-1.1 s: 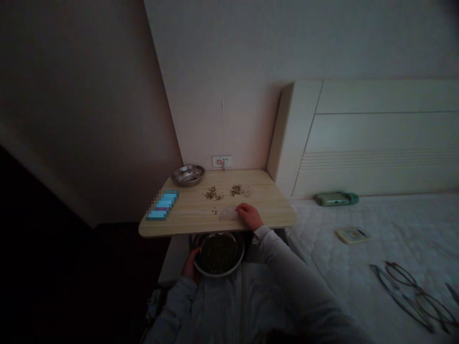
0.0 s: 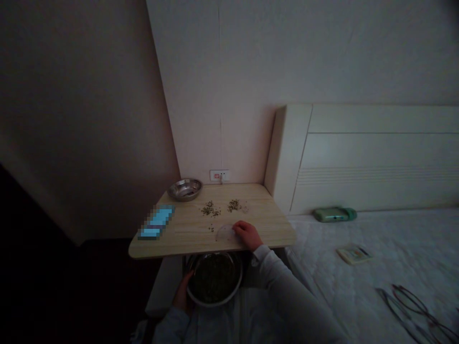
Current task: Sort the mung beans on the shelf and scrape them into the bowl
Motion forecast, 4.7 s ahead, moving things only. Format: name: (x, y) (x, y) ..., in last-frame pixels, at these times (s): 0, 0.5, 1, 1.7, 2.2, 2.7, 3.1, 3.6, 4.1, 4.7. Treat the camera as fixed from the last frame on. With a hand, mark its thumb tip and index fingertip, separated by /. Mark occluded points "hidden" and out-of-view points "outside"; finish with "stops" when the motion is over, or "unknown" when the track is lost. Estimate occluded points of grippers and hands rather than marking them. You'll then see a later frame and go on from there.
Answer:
clear plastic scraper: (225, 232) (224, 236) (223, 239) (221, 239) (224, 238) (235, 224) stops
right hand: (235, 228)/(233, 231) (234, 230)/(233, 234) (232, 233)/(231, 237) (231, 235)/(229, 239) (233, 232)/(232, 237) (244, 219)/(241, 219) (243, 221)/(240, 222) stops

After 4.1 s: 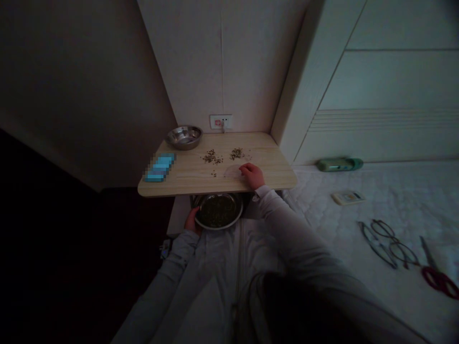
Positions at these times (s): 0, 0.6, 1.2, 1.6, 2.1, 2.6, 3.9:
clear plastic scraper: (232, 172) (234, 170) (233, 166) (230, 169) (236, 172) (243, 166) (217, 180)
right hand: (242, 168)/(239, 171) (243, 168)/(240, 169) (242, 167)/(238, 166) (241, 167)/(236, 166) (248, 168)/(242, 167) (255, 168)/(250, 165) (225, 183)/(224, 183)

